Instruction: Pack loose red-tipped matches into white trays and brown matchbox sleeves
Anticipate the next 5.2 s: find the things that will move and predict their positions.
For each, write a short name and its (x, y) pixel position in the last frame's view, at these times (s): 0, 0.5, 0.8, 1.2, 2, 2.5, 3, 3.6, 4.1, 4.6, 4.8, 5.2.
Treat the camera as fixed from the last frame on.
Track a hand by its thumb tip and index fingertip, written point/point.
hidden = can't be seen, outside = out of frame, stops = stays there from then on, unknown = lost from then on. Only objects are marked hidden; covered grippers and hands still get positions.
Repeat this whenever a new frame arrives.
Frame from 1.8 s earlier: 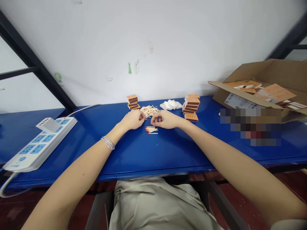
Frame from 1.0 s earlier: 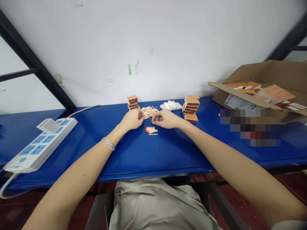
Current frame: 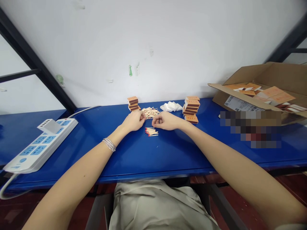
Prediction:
left hand: (144, 119)/(145, 120) (148, 119)/(148, 120) (146, 120)/(147, 121) (142, 119)/(143, 120) (144, 120)/(144, 122) (145, 120)/(145, 123) (145, 120)/(145, 123) (145, 121)/(145, 123) (145, 120)/(145, 124) (143, 121)/(144, 123) (143, 122)/(144, 123) (149, 125)/(148, 127)
right hand: (156, 126)/(154, 127) (157, 125)/(155, 125) (157, 123)/(154, 122) (157, 121)/(156, 122) (159, 118)/(157, 119) (165, 114)/(163, 115) (156, 126)/(154, 127) (155, 119)/(154, 120) (150, 120)/(150, 121) (155, 126)/(153, 127) (156, 124)/(155, 124) (158, 120)/(157, 121)

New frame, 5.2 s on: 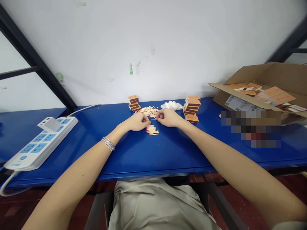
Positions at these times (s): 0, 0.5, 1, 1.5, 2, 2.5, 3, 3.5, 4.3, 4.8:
left hand: (149, 124)/(148, 126) (142, 119)/(143, 117) (142, 118)/(142, 119) (143, 120)/(144, 122) (146, 123)/(149, 122) (147, 122)/(150, 119) (146, 122)/(148, 119) (143, 119)/(145, 119) (150, 122)/(150, 125) (142, 117)/(144, 120)
right hand: (158, 119)/(157, 120) (155, 124)/(152, 125) (155, 124)/(153, 124) (157, 121)/(156, 121) (158, 118)/(157, 119) (165, 120)/(165, 122) (162, 115)/(161, 116) (156, 125)/(155, 126) (158, 119)/(153, 119) (159, 121)/(156, 123)

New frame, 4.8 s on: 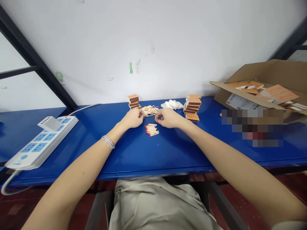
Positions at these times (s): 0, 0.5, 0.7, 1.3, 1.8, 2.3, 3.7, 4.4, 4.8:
white matchbox tray: hidden hidden hidden hidden hidden hidden hidden (168, 105) (163, 112)
left hand: (142, 117)/(144, 119) (146, 118)/(148, 117) (147, 118)/(149, 118) (149, 121)/(149, 123) (145, 118)/(147, 118) (142, 118)/(144, 118) (146, 121)/(148, 120) (148, 122)/(149, 122) (156, 141)/(153, 123)
right hand: (160, 120)/(156, 122) (156, 125)/(151, 124) (157, 124)/(151, 122) (164, 114)/(159, 113) (160, 117)/(157, 117) (156, 125)/(151, 126) (159, 124)/(156, 125) (171, 106)/(170, 105) (169, 116)/(166, 115)

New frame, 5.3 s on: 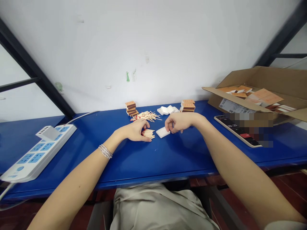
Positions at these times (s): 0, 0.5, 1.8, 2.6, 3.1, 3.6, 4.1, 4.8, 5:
bundle of red-tipped matches: (149, 134) (148, 132) (148, 131) (149, 129) (155, 125) (161, 128) (161, 130) (160, 132) (160, 133)
left hand: (151, 141)/(150, 130) (151, 139)/(147, 130) (148, 135)/(144, 132) (149, 132)/(144, 134) (156, 128)/(151, 132) (162, 130)/(158, 135) (160, 132)/(158, 133) (159, 134)/(159, 134) (159, 134)/(159, 133)
right hand: (174, 133)/(169, 133) (150, 138)/(149, 126) (149, 135)/(148, 133) (149, 131)/(150, 131) (158, 128)/(157, 126) (163, 134)/(163, 129) (163, 136)/(161, 130) stops

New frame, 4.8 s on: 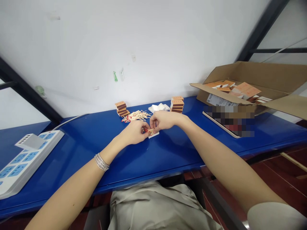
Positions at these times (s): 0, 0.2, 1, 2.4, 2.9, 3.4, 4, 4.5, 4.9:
bundle of red-tipped matches: (151, 131) (151, 132) (152, 132) (152, 132) (151, 132) (151, 132) (149, 132) (146, 136) (146, 136)
white matchbox tray: (153, 134) (153, 134) (152, 134) (151, 133) (151, 134) (151, 133) (149, 133) (146, 137) (146, 137)
left hand: (150, 133)/(150, 133) (150, 134)/(150, 133) (151, 135)/(151, 132) (144, 133)/(146, 133) (147, 134)/(147, 133) (140, 133)/(137, 128) (139, 132)/(138, 131) (142, 128)/(140, 127) (142, 127)/(141, 128)
right hand: (153, 136)/(154, 131) (154, 136)/(154, 131) (157, 136)/(156, 131) (156, 141)/(152, 130) (156, 141)/(151, 131) (151, 130)/(151, 129) (151, 142)/(147, 132) (143, 130)/(142, 126) (143, 128)/(145, 128)

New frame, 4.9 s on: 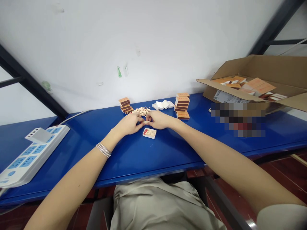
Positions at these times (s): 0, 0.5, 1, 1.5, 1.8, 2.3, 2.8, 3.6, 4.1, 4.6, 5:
right hand: (146, 125)/(148, 124) (147, 123)/(148, 124) (148, 123)/(149, 124) (149, 124)/(149, 125) (150, 123)/(149, 124) (149, 122)/(149, 124) (150, 120)/(151, 123) (151, 122)/(150, 124) (151, 122)/(150, 123) (149, 121)/(156, 123) (151, 121)/(156, 124)

